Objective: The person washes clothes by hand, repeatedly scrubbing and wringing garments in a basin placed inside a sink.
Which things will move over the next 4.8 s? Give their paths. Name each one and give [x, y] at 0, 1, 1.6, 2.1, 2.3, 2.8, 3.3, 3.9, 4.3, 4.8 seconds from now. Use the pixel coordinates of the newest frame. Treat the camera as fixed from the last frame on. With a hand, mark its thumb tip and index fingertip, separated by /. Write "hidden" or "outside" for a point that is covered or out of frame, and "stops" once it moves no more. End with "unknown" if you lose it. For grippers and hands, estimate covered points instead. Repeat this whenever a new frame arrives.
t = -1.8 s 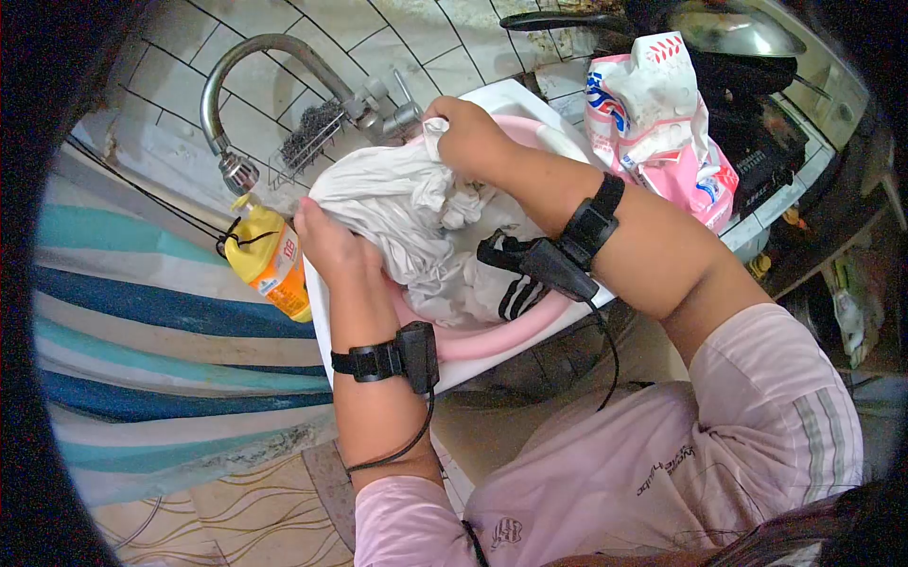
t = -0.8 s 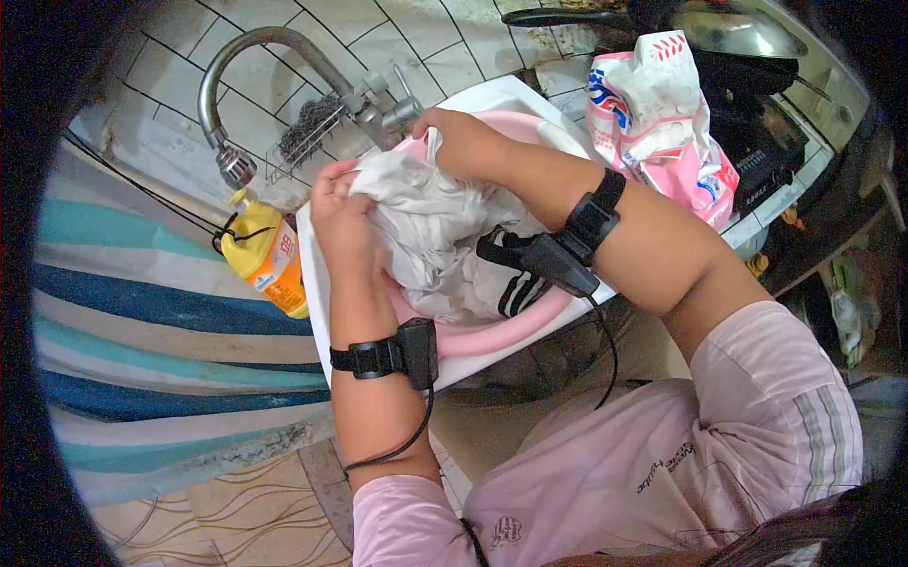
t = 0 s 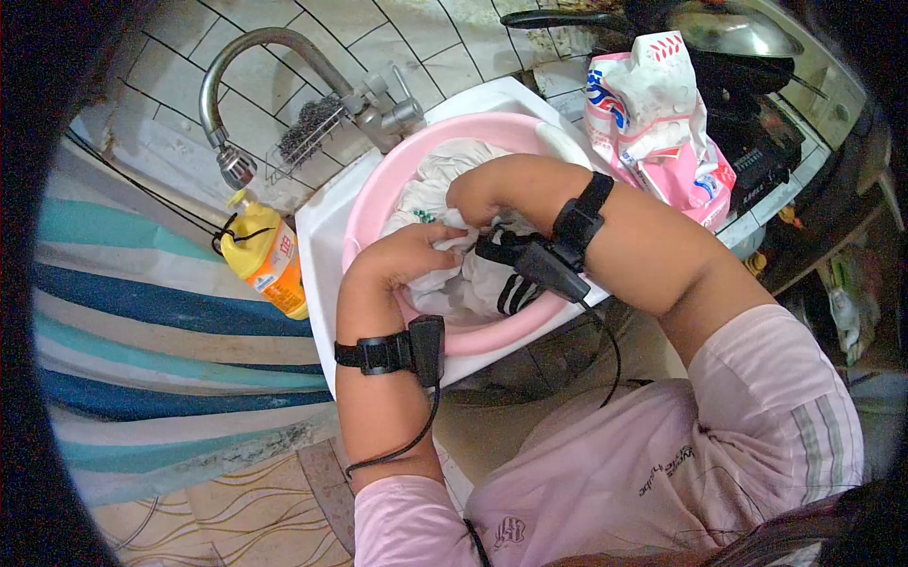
white garment: [440, 220] [437, 217] [424, 187] [434, 222] [432, 204] [434, 218] [431, 213] [422, 217] [431, 217] [432, 215]
left hand: [457, 263]/[467, 243] [460, 227]/[430, 215] [419, 177]/[419, 157] [434, 192]/[424, 168] [442, 199]/[435, 178] [392, 161]/[414, 160] [400, 158]/[419, 161] [389, 151]/[377, 149] [392, 158]/[410, 151] [382, 153]/[408, 149]
right hand: [493, 222]/[470, 214] [449, 206]/[442, 193] [406, 135]/[406, 134] [389, 170]/[392, 153] [404, 152]/[413, 148] [410, 157]/[411, 147] [411, 153]/[410, 137] [387, 156]/[393, 163] [391, 151]/[399, 145] [394, 161]/[407, 158]

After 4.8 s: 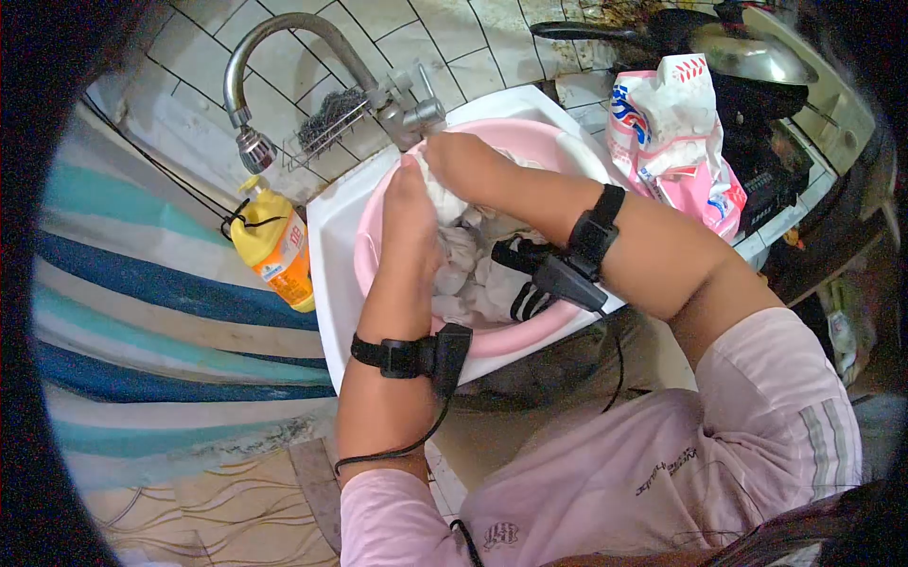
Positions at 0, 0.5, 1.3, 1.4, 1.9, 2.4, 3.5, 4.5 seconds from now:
white garment: [451, 215] [449, 216] [417, 208] [414, 208] [424, 206] [438, 230] [456, 226] [442, 236]
left hand: [408, 150]/[432, 148] [416, 146]/[434, 146] [328, 171]/[366, 144] unknown
right hand: [417, 159]/[429, 157] [415, 150]/[433, 147] [425, 171]/[440, 127] [427, 192]/[424, 146] [424, 147]/[418, 140] [399, 173]/[406, 157] [411, 144]/[426, 145] [403, 176]/[405, 165]

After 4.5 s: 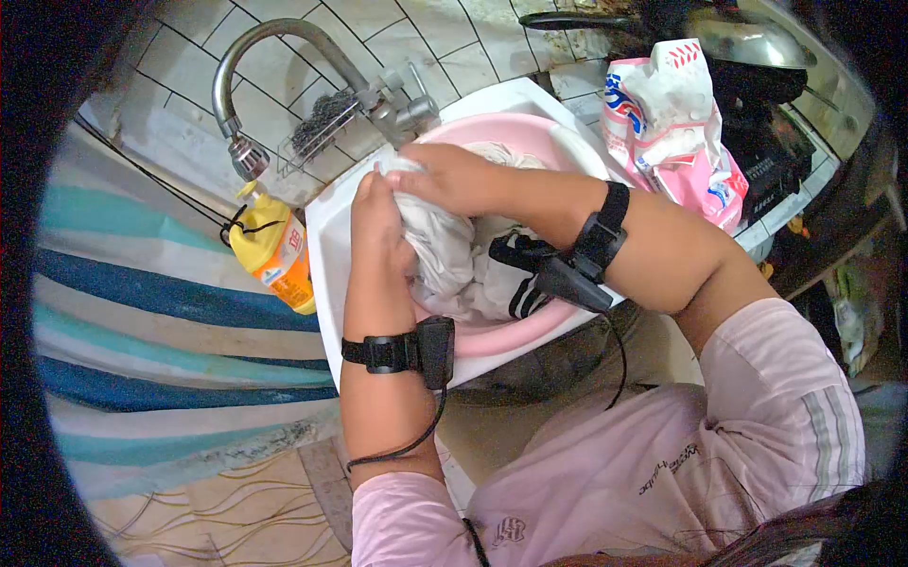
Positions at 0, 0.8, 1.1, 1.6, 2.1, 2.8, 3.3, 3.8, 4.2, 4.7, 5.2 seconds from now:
white garment: [437, 234] [444, 247] [451, 231] [450, 238] [447, 252] [450, 240] [448, 251] [447, 242] [449, 239] [453, 233] [449, 241]
left hand: [383, 162]/[409, 158] [383, 157]/[417, 151] [396, 153]/[427, 148] [389, 151]/[424, 147] [383, 163]/[410, 156] [392, 152]/[421, 148] [385, 158]/[415, 152] [385, 158]/[415, 151] [392, 156]/[420, 151] [405, 154]/[427, 147] [397, 155]/[424, 149]
right hand: [394, 176]/[397, 164] [388, 173]/[400, 176] [411, 146]/[424, 154] [400, 157]/[417, 164] [392, 175]/[405, 180] [405, 159]/[424, 163] [397, 168]/[415, 172] [403, 161]/[418, 165] [394, 163]/[412, 163] [411, 147]/[422, 150] [406, 157]/[420, 162]

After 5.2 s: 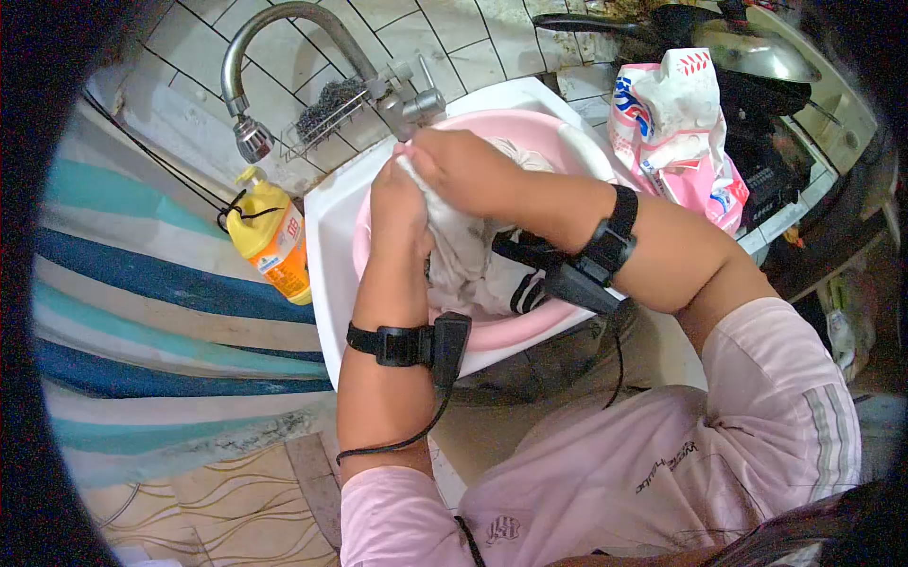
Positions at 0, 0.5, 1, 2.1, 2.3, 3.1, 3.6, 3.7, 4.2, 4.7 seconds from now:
white garment: [454, 234] [455, 242] [442, 202] [448, 214] [457, 225] [448, 206] [418, 200] [416, 191] [426, 195] [410, 207]
left hand: [406, 145]/[432, 140] [409, 156]/[427, 147] [380, 146]/[406, 138] [394, 135]/[420, 129] [397, 136]/[430, 133] [406, 126]/[450, 122] [336, 139]/[374, 128] [347, 140]/[368, 128] [336, 149]/[336, 134] [320, 159]/[334, 146]
right hand: [416, 146]/[428, 153] [405, 168]/[413, 166] [434, 104]/[429, 119] [407, 152]/[416, 150] [416, 145]/[426, 151] [424, 115]/[428, 126] [449, 180]/[443, 161] [441, 148]/[444, 132] [463, 146]/[451, 115] [455, 191]/[445, 157]

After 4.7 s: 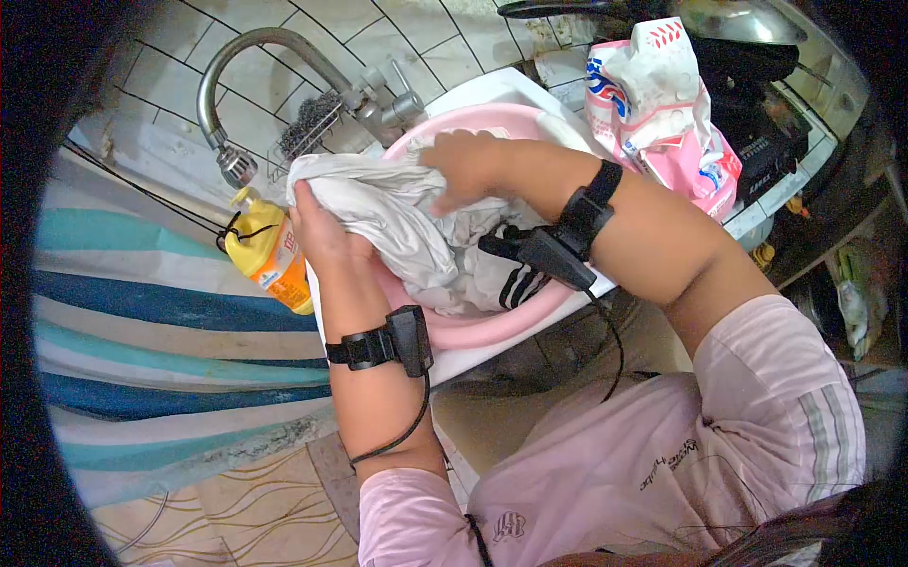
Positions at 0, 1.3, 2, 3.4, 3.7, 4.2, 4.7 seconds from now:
white garment: [394, 213] [418, 229] [435, 228] [423, 226] [425, 203] [429, 227] [433, 245]
left hand: [303, 177]/[316, 162] [359, 157]/[388, 153] [379, 150]/[407, 148] [363, 156]/[373, 161] [362, 152]/[372, 148] [358, 157]/[384, 154] [374, 149]/[400, 146]
right hand: [437, 192]/[425, 159] [388, 183]/[369, 159] [390, 162]/[402, 151] [405, 184]/[408, 161] [410, 116]/[422, 115] [379, 165]/[387, 148] [371, 185]/[384, 178]

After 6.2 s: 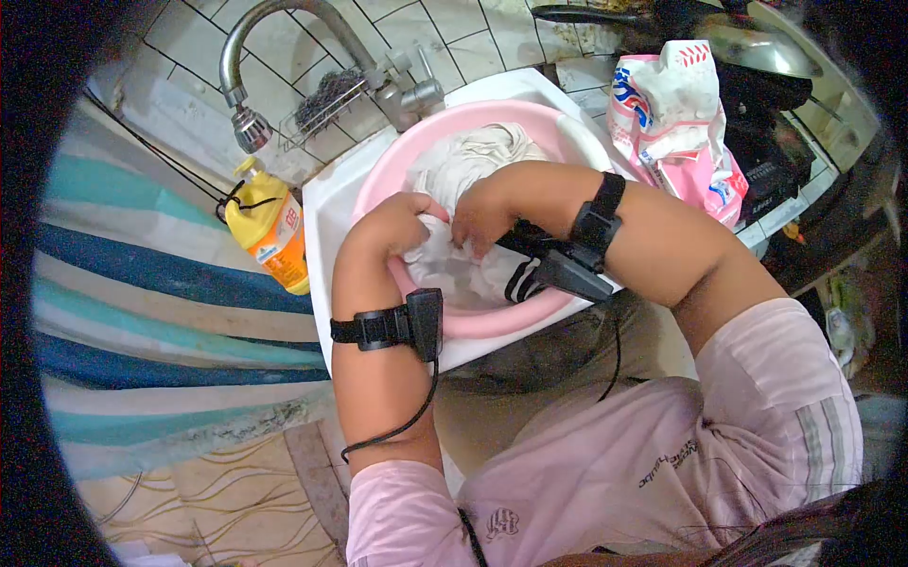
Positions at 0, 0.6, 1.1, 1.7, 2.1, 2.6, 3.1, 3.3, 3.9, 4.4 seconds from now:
white garment: [454, 198] [455, 204] [446, 182] [459, 207] [468, 208] [462, 222] [455, 199] [437, 195] [461, 176] [461, 207]
left hand: [413, 236]/[440, 220] [452, 241]/[457, 195] [402, 129]/[413, 130] [402, 125]/[429, 118] [420, 136]/[442, 136] [407, 132]/[434, 132] [380, 138]/[410, 128] [359, 148]/[385, 136] [440, 150]/[425, 137] [397, 134]/[419, 128]
right hand: [482, 256]/[461, 253] [438, 179]/[423, 185] [439, 94]/[425, 84] [415, 123]/[422, 120] [424, 125]/[432, 123] [410, 141]/[418, 134] [421, 120]/[434, 117] [415, 162]/[421, 138] [440, 78]/[440, 87] [401, 136]/[412, 134]

